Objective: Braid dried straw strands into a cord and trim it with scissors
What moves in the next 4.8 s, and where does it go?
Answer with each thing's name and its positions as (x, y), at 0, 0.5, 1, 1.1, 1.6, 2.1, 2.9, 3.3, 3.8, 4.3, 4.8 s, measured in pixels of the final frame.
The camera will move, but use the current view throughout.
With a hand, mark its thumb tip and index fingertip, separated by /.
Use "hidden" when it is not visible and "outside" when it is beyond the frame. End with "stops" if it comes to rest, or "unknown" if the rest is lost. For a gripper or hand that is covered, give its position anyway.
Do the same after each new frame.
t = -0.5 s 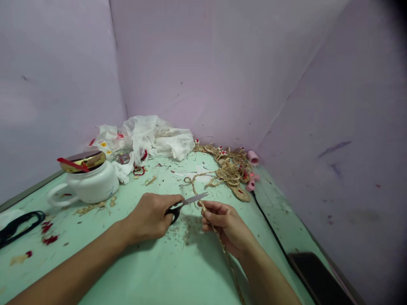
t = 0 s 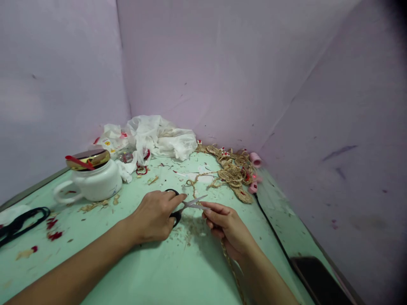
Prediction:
black-handled scissors: (184, 205) (184, 203) (184, 207) (184, 207) (182, 197) (183, 201) (184, 204) (175, 189) (170, 135) (187, 155) (180, 155)
braided straw cord: (207, 214) (207, 212) (207, 216) (207, 216) (207, 216) (208, 217) (206, 216) (196, 218) (200, 205) (193, 210) (191, 213)
left hand: (171, 216)/(186, 199) (169, 215)/(185, 196) (167, 215)/(186, 202) (167, 215)/(186, 203) (169, 210)/(184, 193) (169, 214)/(185, 196) (168, 210)/(185, 200) (182, 191)/(181, 187) (184, 141)/(182, 135) (191, 169)/(190, 158) (182, 168)/(183, 160)
right hand: (204, 211)/(200, 205) (206, 211)/(201, 207) (205, 215)/(200, 211) (206, 214)/(201, 213) (210, 218)/(200, 204) (209, 222)/(199, 203) (208, 225)/(200, 212) (201, 216)/(188, 217) (202, 208)/(198, 218) (195, 210)/(188, 213) (192, 223)/(193, 218)

